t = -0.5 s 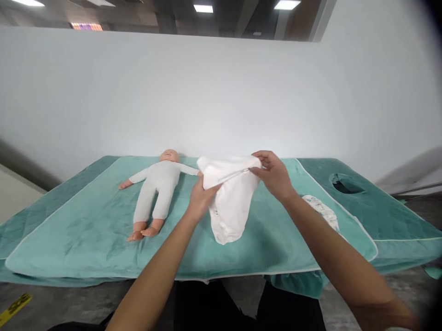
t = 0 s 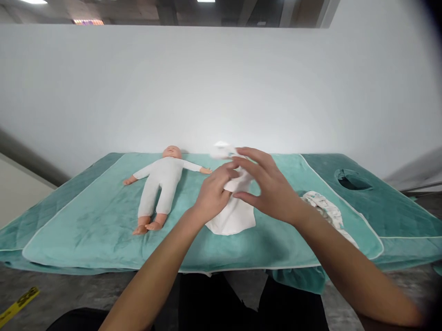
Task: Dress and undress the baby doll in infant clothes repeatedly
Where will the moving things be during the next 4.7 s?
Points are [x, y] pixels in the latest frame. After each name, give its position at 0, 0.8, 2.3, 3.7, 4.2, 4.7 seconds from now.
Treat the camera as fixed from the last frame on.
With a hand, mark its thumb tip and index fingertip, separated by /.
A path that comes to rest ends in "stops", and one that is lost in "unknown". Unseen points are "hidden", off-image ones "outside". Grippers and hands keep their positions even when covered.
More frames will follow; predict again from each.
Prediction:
white printed baby shirt: [231, 200] [242, 206] [232, 191] [234, 187] [231, 187] [235, 187]
left hand: [231, 182]/[236, 178] [220, 183]/[221, 180] [212, 171]/[206, 171] [247, 207]/[247, 204] [246, 205]/[245, 204] [210, 204]/[210, 204]
right hand: [238, 188]/[232, 159] [250, 192]/[245, 183] [255, 167]/[259, 172] unknown

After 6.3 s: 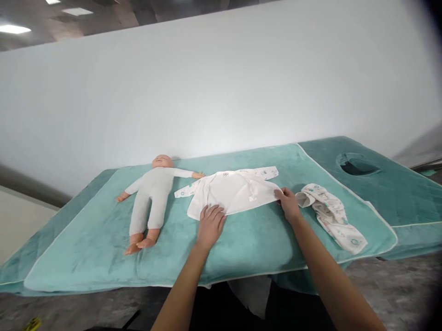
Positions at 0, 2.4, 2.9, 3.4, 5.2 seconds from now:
baby doll: [155, 186] [236, 189] [233, 192] [240, 192] [215, 184]
white printed baby shirt: [231, 192] [225, 193] [220, 199] [213, 198] [213, 186]
left hand: [224, 217]/[226, 217] [231, 195]/[227, 192] [208, 183]/[207, 183] [198, 176]/[196, 180] [202, 169]/[199, 163]

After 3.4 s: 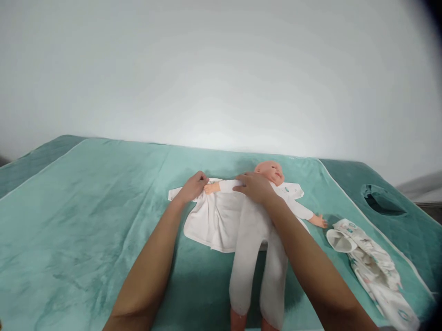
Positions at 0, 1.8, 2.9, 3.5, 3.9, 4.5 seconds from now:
baby doll: [262, 213] [235, 198] [244, 194] [226, 201] [223, 199] [232, 199]
white printed baby shirt: [224, 213] [237, 205] [264, 207] [250, 211] [257, 209] [268, 209]
left hand: [208, 179]/[205, 183] [224, 176]/[219, 165] [267, 202]/[267, 196] [258, 179]/[262, 178] [258, 184]/[260, 185] [268, 182]/[270, 171]
right hand: [236, 187]/[237, 183] [246, 193]/[244, 186] [255, 199]/[247, 184] [267, 195]/[270, 197] [294, 182]/[286, 185] [290, 196]/[277, 180]

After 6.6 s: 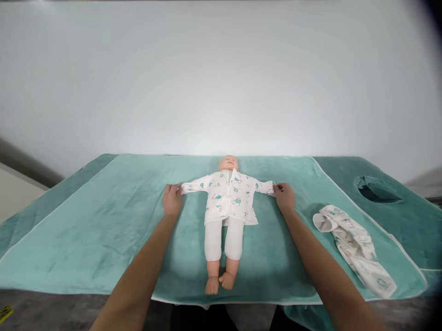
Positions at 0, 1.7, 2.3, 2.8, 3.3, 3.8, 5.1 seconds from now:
white printed baby shirt: [229, 196] [240, 178] stops
white printed baby pants: [353, 245] [353, 245] [348, 244] [219, 208] [243, 218] [252, 226] [254, 254]
left hand: [178, 188]/[180, 185] [221, 192]/[219, 190] [223, 203]/[222, 201] [219, 218]/[211, 193] [231, 227]/[230, 223] [227, 228]/[231, 219] [254, 224]/[253, 209]
right hand: [275, 183]/[275, 186] [266, 201]/[266, 193] [313, 209]/[321, 216] [225, 210]/[222, 196] [257, 207]/[256, 192] [277, 208]/[276, 203] [274, 233]/[260, 228]

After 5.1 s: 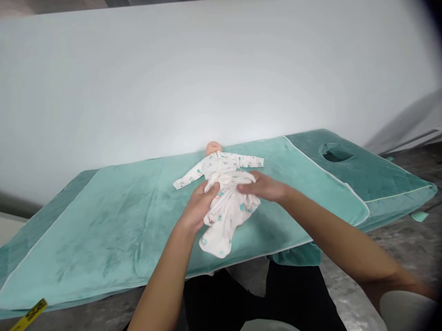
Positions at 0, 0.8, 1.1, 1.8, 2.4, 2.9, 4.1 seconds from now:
white printed baby pants: [227, 208] [234, 234] [233, 237] [233, 207] [229, 200] [227, 201] [226, 194]
left hand: [225, 189]/[228, 183] [242, 217]/[243, 212] [239, 215]/[240, 210] [239, 185]/[235, 189] [224, 175]/[223, 173] [222, 176]/[215, 171] [219, 173]/[216, 176]
right hand: [237, 190]/[232, 192] [245, 212]/[244, 212] [246, 211]/[243, 212] [244, 186]/[243, 186] [238, 178]/[237, 175] [236, 180]/[238, 168] [234, 169]/[238, 173]

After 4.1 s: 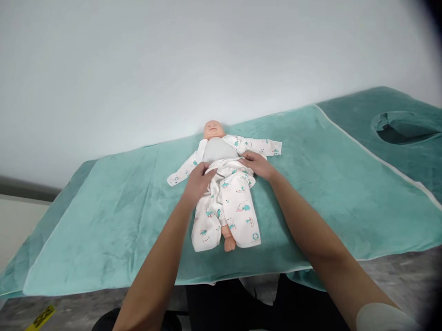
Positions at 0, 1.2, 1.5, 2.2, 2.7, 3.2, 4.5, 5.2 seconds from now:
white printed baby pants: [226, 203] [215, 215] [221, 214] [223, 219] [221, 220] [218, 222] [225, 264] [228, 261]
left hand: [217, 171]/[213, 174] [215, 175]/[219, 179] [218, 192]/[218, 192] [202, 199]/[208, 193] [207, 204]/[215, 193] [204, 206]/[211, 198] [207, 267]/[210, 258] [215, 259]/[219, 240]
right hand: [240, 163]/[245, 166] [221, 189]/[219, 184] [221, 184]/[221, 183] [214, 213]/[215, 204] [213, 197]/[211, 194] [216, 207]/[212, 198] [218, 232]/[214, 220] [215, 231]/[214, 225]

